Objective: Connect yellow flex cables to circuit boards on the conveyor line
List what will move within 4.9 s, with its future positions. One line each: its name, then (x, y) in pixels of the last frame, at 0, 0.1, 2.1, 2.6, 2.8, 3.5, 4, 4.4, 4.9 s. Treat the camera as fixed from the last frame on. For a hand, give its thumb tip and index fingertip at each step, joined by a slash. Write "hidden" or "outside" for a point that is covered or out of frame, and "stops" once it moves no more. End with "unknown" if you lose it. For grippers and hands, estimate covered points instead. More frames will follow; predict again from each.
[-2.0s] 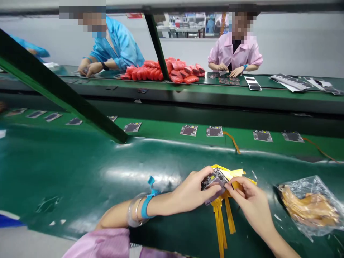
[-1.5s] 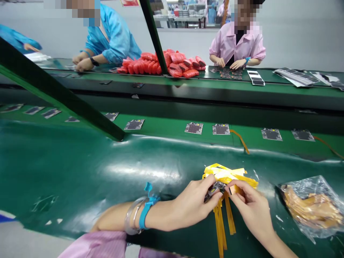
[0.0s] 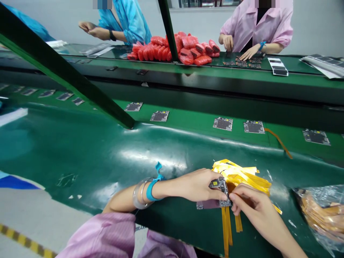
small circuit board: (216, 194) (216, 193) (244, 128) stops
small circuit board: (134, 106) (134, 106) (154, 111) (213, 164) (222, 186) (214, 189) (210, 193) (209, 195) (209, 188)
yellow flex cable: (233, 197) (232, 197) (262, 142) stops
yellow flex cable: hidden hidden hidden (245, 202) (245, 212) (240, 190) (249, 236) (248, 237) (242, 214)
left hand: (228, 200)/(220, 197) (227, 199)/(222, 198) (160, 111)/(154, 106) (213, 169)/(206, 167) (227, 199)/(219, 197) (231, 192)/(228, 188) (221, 197)/(214, 196) (221, 200)/(212, 197) (227, 192)/(212, 190)
right hand: (230, 195)/(233, 209) (229, 195)/(231, 209) (224, 175)/(225, 181) (253, 180)/(256, 173) (238, 184)/(238, 184) (242, 188)/(237, 189) (229, 196)/(231, 204) (227, 200)/(226, 206) (234, 186)/(225, 186)

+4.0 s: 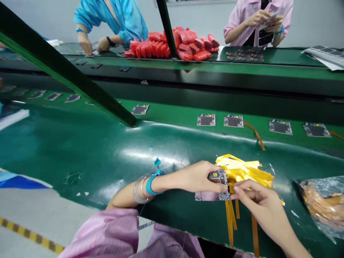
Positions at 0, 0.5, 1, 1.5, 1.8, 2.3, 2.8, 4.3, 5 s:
small circuit board: (214, 187) (213, 189) (213, 183) (201, 133) (195, 111) stops
small circuit board: hidden (121, 102) (121, 102) hidden hidden hidden (138, 106) (220, 181) (218, 185)
yellow flex cable: (254, 226) (252, 227) (246, 205) (217, 146) (206, 120) stops
left hand: (225, 190)/(218, 189) (225, 193)/(216, 190) (231, 184)/(216, 183) (176, 115)/(180, 120) (154, 109)/(157, 108) unknown
right hand: (233, 188)/(235, 197) (231, 193)/(230, 198) (238, 179)/(228, 179) (200, 129)/(202, 129) (203, 109)/(205, 108) (244, 161)/(241, 161) (225, 168)/(226, 170) (241, 183)/(239, 189) (236, 186)/(235, 193)

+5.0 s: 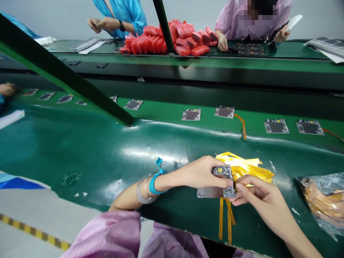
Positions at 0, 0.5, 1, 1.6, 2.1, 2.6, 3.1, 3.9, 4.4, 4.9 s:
small circuit board: (217, 184) (217, 187) (214, 186) (216, 183) (189, 107) (257, 115) stops
small circuit board: (113, 99) (113, 99) (113, 99) (113, 99) (113, 99) (127, 101) (138, 103) (221, 179) (223, 187) (226, 188)
yellow flex cable: (242, 188) (240, 189) (251, 211) (245, 202) (210, 128) (281, 129) stops
yellow flex cable: hidden hidden hidden hidden hidden hidden hidden (265, 164) (245, 190) (247, 193)
left hand: (233, 185)/(220, 183) (231, 189)/(218, 184) (238, 190)/(219, 184) (233, 166)/(211, 176) (151, 109)/(148, 105) unknown
right hand: (236, 185)/(234, 192) (232, 189)/(231, 198) (238, 183)/(230, 195) (226, 182)/(224, 181) (194, 100)/(191, 106) (246, 140)/(243, 142) (227, 161)/(225, 166) (269, 173)/(268, 171) (242, 187)/(239, 190) (244, 187)/(241, 188)

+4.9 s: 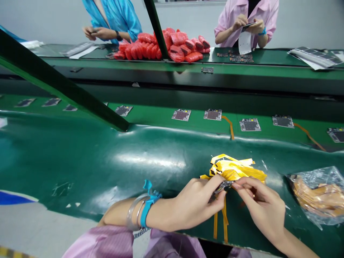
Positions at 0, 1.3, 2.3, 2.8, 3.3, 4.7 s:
small circuit board: (221, 188) (209, 201) (197, 174) (188, 114) stops
small circuit board: hidden (116, 109) (116, 109) (126, 110) (133, 110) (219, 184)
yellow flex cable: (242, 192) (245, 222) (226, 188) (200, 126) stops
left hand: (221, 195)/(224, 191) (221, 199)/(212, 198) (199, 147)/(196, 157) (142, 109)/(137, 103) (144, 108)/(140, 105) (226, 184)/(224, 181)
right hand: (238, 186)/(235, 186) (221, 198)/(227, 207) (198, 172)/(202, 172) (199, 107)/(199, 107) (228, 257)/(221, 252) (234, 179)/(235, 181)

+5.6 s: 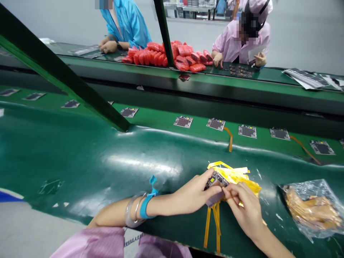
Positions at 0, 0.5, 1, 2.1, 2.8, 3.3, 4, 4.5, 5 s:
small circuit board: (216, 187) (210, 193) (211, 195) (210, 197) (206, 199) (198, 157) (203, 123) stops
small circuit board: hidden (120, 107) (120, 107) (120, 107) (120, 107) (120, 107) (146, 112) (161, 103) (217, 181)
yellow flex cable: (232, 193) (234, 205) (236, 208) (235, 208) (241, 225) (228, 177) (218, 136) stops
left hand: (222, 188)/(223, 181) (224, 190)/(222, 190) (222, 193)/(214, 194) (219, 198)/(213, 196) (224, 193)/(209, 194) (187, 132)/(188, 143) (153, 111)/(151, 107) (162, 106)/(158, 103) (222, 181)/(219, 176)
right hand: (227, 193)/(226, 195) (230, 188)/(230, 197) (226, 191)/(226, 198) (222, 195)/(223, 202) (226, 196)/(220, 200) (208, 157)/(209, 160) (237, 143)/(239, 148) (213, 170)/(214, 170) (247, 173)/(249, 168)

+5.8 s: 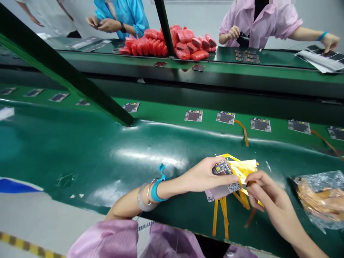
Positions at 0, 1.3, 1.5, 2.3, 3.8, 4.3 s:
small circuit board: (223, 181) (212, 189) (212, 185) (206, 118) stops
yellow flex cable: (254, 209) (247, 210) (242, 196) (222, 131) stops
left hand: (240, 180)/(238, 173) (231, 186)/(219, 186) (231, 175)/(218, 182) (159, 113)/(156, 108) (149, 101)/(146, 96) unknown
right hand: (251, 184)/(245, 186) (235, 185)/(228, 200) (238, 169)/(224, 172) (206, 110)/(207, 110) unknown

